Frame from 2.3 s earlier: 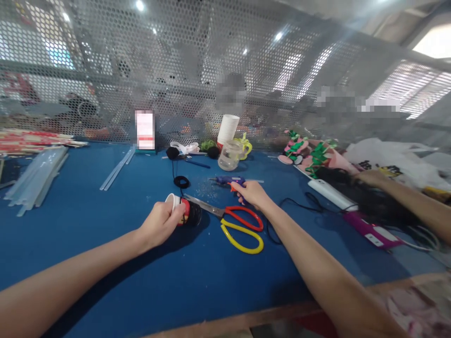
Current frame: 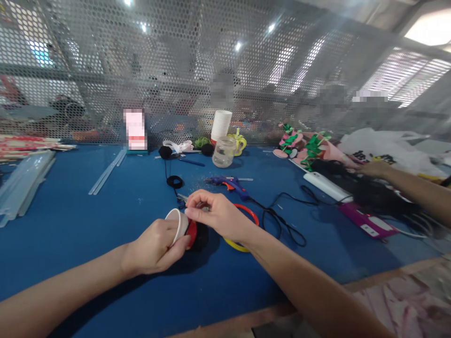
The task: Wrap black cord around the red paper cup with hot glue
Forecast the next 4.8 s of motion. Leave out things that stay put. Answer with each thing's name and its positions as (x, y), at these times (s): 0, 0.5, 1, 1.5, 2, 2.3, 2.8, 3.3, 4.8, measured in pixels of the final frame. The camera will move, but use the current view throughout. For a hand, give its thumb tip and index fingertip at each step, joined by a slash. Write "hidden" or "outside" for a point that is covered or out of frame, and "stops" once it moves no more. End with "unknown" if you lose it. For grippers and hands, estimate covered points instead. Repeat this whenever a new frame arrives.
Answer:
red paper cup wrapped in black cord: (187, 230) (186, 230) (195, 240) (194, 239) (193, 241) (194, 241) (193, 242) (177, 216) (172, 214)
black cord: (178, 198) (196, 187) (193, 192) (189, 198) (183, 203) (182, 204) (182, 204) (178, 195) (173, 190)
left hand: (187, 237)/(184, 253) (186, 210)/(176, 231) (191, 227)/(175, 248) (189, 231)/(172, 254) (187, 237)/(172, 259) (186, 233)/(173, 256) (186, 229)/(168, 251) (174, 197)/(173, 212) (169, 196)/(168, 204)
right hand: (188, 210)/(191, 211) (204, 185)/(208, 190) (199, 190)/(204, 194) (195, 197)/(200, 201) (189, 206)/(193, 210) (187, 209)/(192, 211) (186, 215)/(190, 215) (196, 200)/(195, 202) (196, 215)/(197, 219)

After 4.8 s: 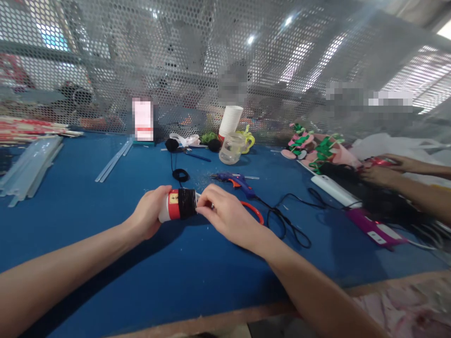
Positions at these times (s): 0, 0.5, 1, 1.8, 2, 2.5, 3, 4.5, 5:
blue hot glue gun: (235, 181) (235, 181) (235, 181) (235, 181) (230, 178) (231, 167) (222, 193) (223, 200) (222, 203)
left hand: (175, 186)/(174, 194) (179, 190)/(180, 204) (181, 193)/(188, 209) (187, 197)/(178, 211) (184, 199)/(172, 213) (180, 198)/(167, 211) (178, 194)/(170, 208) stops
right hand: (201, 206)/(203, 211) (197, 209)/(196, 213) (207, 200)/(204, 199) (222, 177)/(223, 182) (236, 177)/(239, 181) (234, 181)/(234, 173) (218, 206)/(218, 210) (218, 213)/(227, 227) (218, 216)/(229, 231)

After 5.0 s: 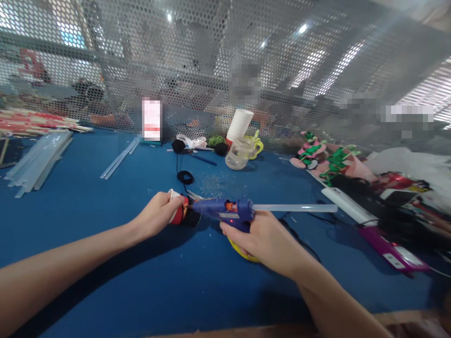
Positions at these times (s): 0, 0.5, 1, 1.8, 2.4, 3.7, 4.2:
blue hot glue gun: (230, 211) (227, 217) (225, 221) (222, 225) (221, 228) (228, 219) (230, 220)
right hand: (224, 225)/(236, 242) (226, 226)/(232, 238) (225, 229)/(226, 235) (225, 234)/(227, 241) (225, 237)/(226, 244) (229, 228)/(233, 237) (230, 230)/(237, 242)

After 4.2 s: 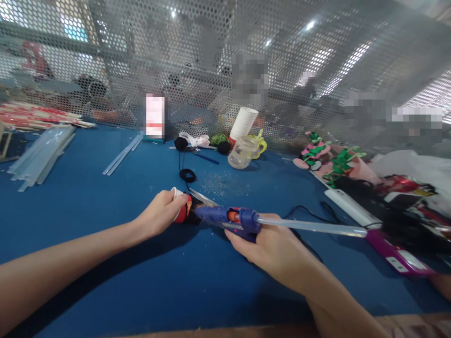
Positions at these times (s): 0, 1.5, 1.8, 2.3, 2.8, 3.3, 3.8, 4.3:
blue hot glue gun: (233, 219) (236, 209) (238, 212) (238, 212) (237, 211) (238, 213) (236, 205) (238, 205)
left hand: (188, 196)/(177, 209) (189, 197)/(175, 212) (188, 198)/(177, 213) (188, 198)/(175, 212) (188, 197)/(176, 212) (187, 198)/(176, 214) (188, 202)/(175, 217) (188, 202)/(174, 218)
right hand: (232, 228)/(240, 240) (232, 221)/(246, 236) (235, 223)/(243, 233) (236, 222)/(242, 232) (235, 222)/(241, 232) (237, 224)/(242, 235) (235, 217)/(248, 234) (235, 219)/(252, 235)

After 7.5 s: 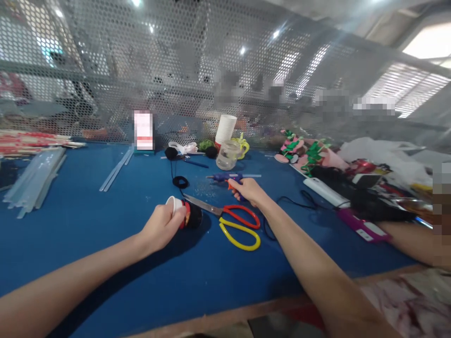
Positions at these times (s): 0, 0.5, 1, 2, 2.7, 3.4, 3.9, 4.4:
red paper cup wrapped in black cord: (185, 213) (191, 219) (191, 223) (194, 225) (200, 231) (202, 231) (200, 228) (193, 221)
blue hot glue gun: (229, 179) (238, 186) stops
black cord: (180, 189) (182, 190) (182, 191) (201, 187) (203, 184) (198, 196) (190, 195) (188, 193)
left hand: (184, 208)/(173, 223) (190, 222)/(187, 238) (193, 233)/(188, 244) (194, 211)/(185, 227) (200, 218)/(189, 235) (198, 225)/(183, 242) (194, 222)/(179, 240) (186, 206)/(186, 219)
right hand: (229, 180)/(232, 190) (187, 191)/(189, 211) (190, 203)/(189, 215) (208, 184)/(207, 187) (214, 181)/(211, 179) (204, 191)/(201, 190) (197, 201)/(194, 200) (192, 210)/(189, 208)

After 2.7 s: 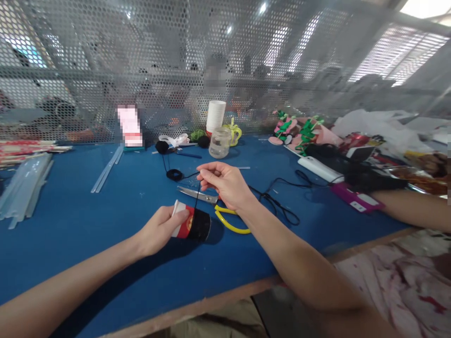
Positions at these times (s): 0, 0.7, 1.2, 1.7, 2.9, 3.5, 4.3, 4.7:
red paper cup wrapped in black cord: (191, 223) (192, 222) (190, 220) (182, 214) (176, 203) (175, 210) (175, 208) (172, 204)
black cord: (192, 176) (189, 188) (181, 188) (178, 187) (169, 183) stops
left hand: (190, 210)/(181, 227) (187, 217)/(175, 235) (183, 214)/(169, 234) (174, 200)/(175, 212) (172, 198)/(174, 215) (176, 192)/(176, 205) (174, 197)/(167, 213) (172, 194)/(163, 208)
right hand: (201, 171)/(198, 170) (193, 183)/(190, 182) (187, 193)/(184, 192) (184, 203)/(181, 201) (187, 216)/(180, 190) (183, 228)/(180, 196) (226, 174)/(227, 170) (216, 180)/(220, 186)

